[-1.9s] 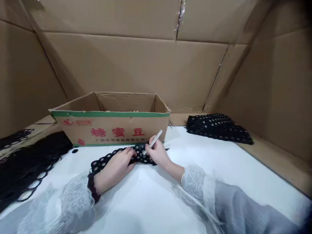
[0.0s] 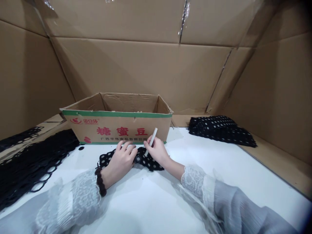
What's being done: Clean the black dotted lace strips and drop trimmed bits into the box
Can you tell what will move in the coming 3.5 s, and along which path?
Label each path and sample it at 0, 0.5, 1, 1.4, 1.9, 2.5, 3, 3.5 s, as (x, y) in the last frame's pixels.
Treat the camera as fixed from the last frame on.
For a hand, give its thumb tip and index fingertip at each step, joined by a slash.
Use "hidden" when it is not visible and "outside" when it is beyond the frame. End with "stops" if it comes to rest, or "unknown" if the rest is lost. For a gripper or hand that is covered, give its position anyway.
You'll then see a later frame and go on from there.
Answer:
white pen-like tool: (152, 140) (160, 135) (154, 142) (152, 142) (152, 142) (151, 151) (152, 149) (153, 152)
black dotted lace strip: (136, 159) (136, 159) (134, 160) (134, 161) (133, 166) (132, 166) (132, 162) (132, 162)
left hand: (132, 157)/(135, 154) (129, 158)/(133, 160) (128, 158)/(132, 159) (127, 159)/(130, 160) (132, 162)/(134, 154) (130, 156)/(129, 155) (132, 151)/(132, 153) (133, 149)/(132, 152)
right hand: (145, 141)/(148, 144) (152, 132)/(155, 137) (144, 143)/(149, 143) (142, 148)/(145, 147) (143, 146)/(146, 146) (140, 147)/(145, 154) (143, 144)/(146, 152) (142, 147)/(143, 152)

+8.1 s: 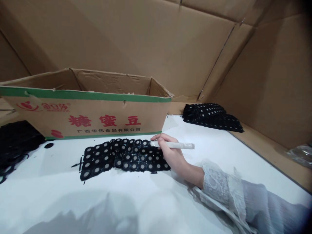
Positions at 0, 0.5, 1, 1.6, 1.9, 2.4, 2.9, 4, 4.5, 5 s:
white pen-like tool: (173, 145) (170, 144) (170, 145) (168, 145) (169, 144) (161, 143) (164, 141) (163, 142) (164, 143) (158, 149)
black dotted lace strip: (127, 157) (127, 156) (133, 156) (133, 158) (133, 159) (131, 156) (132, 156) (130, 152) stops
right hand: (159, 138)/(152, 143) (158, 138)/(153, 143) (158, 138)/(152, 142) (157, 138)/(153, 144) (157, 139)/(153, 144) (151, 136)/(151, 143) (152, 141)/(157, 152) (150, 143)/(155, 152) (152, 141)/(157, 151) (147, 144)/(151, 150)

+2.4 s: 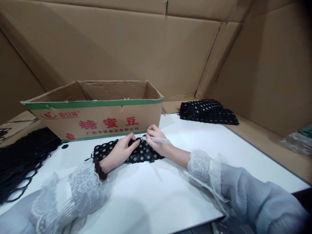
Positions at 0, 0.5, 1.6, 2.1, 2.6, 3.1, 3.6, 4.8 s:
white pen-like tool: (157, 139) (159, 137) (158, 138) (159, 139) (155, 145) (158, 138) (159, 138) (162, 134)
black dotted lace strip: (132, 151) (132, 151) (130, 148) (130, 148) (130, 147) (131, 144) (130, 144) (132, 149)
left hand: (139, 140)/(134, 143) (141, 145)/(139, 142) (139, 141)/(136, 130) (140, 144)/(139, 132) (140, 143)/(137, 130) (141, 148)/(138, 131) (141, 147)/(139, 132) (138, 138)/(140, 139)
right hand: (148, 134)/(149, 140) (149, 138)/(154, 147) (147, 139)/(152, 147) (149, 138)/(153, 146) (145, 141)/(149, 146) (148, 140)/(153, 148) (149, 139)/(153, 148) (152, 129)/(150, 140)

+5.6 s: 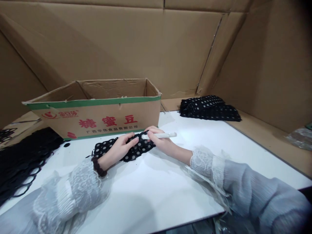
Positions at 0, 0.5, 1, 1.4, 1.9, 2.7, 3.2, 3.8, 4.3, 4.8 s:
white pen-like tool: (160, 136) (153, 138) (157, 134) (158, 139) (154, 145) (158, 136) (158, 134) (157, 135) (157, 140) (159, 133)
left hand: (139, 138)/(140, 141) (139, 138)/(136, 143) (137, 136)/(138, 138) (140, 140)/(140, 138) (140, 139)/(139, 140) (139, 142)/(135, 134) (138, 143)/(136, 132) (137, 141)/(134, 131) (139, 146)/(138, 132) (137, 137)/(138, 136)
right hand: (148, 132)/(147, 138) (143, 133)/(146, 139) (147, 132)/(149, 141) (147, 136)/(154, 141) (144, 138)/(149, 142) (147, 135)/(152, 143) (146, 135)/(151, 142) (145, 137)/(151, 143) (145, 140)/(150, 145) (148, 135)/(152, 143)

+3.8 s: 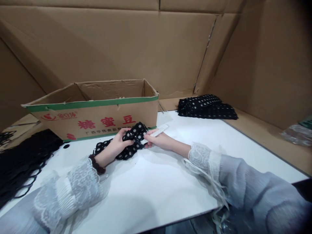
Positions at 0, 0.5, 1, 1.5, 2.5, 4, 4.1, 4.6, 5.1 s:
left hand: (135, 140)/(133, 130) (137, 145)/(137, 132) (135, 136)/(137, 136) (136, 135)/(136, 134) (137, 136)/(134, 140) (139, 138)/(140, 134) (138, 136)/(139, 133) (138, 140)/(136, 133) (138, 140)/(135, 130)
right hand: (143, 137)/(149, 142) (143, 139)/(149, 144) (146, 134)/(151, 142) (146, 128)/(148, 135) (145, 132)/(150, 137) (144, 131)/(149, 136) (145, 131)/(149, 136) (146, 132)/(150, 138) (144, 138)/(149, 141)

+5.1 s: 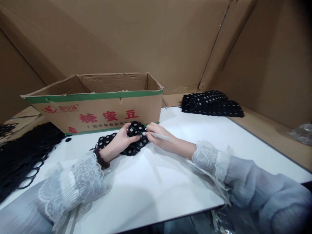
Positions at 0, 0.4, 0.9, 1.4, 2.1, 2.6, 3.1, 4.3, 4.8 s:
white pen-like tool: (156, 135) (160, 127) (160, 129) (156, 141) (162, 129) (159, 132) (159, 133) (158, 131) (153, 130)
left hand: (141, 136)/(138, 126) (138, 133)/(136, 125) (141, 139)/(138, 123) (141, 137)/(139, 125) (140, 131)/(139, 134) (136, 127)/(137, 128) (138, 128)/(136, 131) stops
right hand: (147, 134)/(152, 137) (146, 129)/(151, 134) (149, 131)/(153, 135) (147, 136)/(151, 139) (149, 126)/(149, 132) (146, 130)/(149, 136) (148, 129)/(152, 136) (146, 126)/(152, 133) (143, 127)/(150, 132)

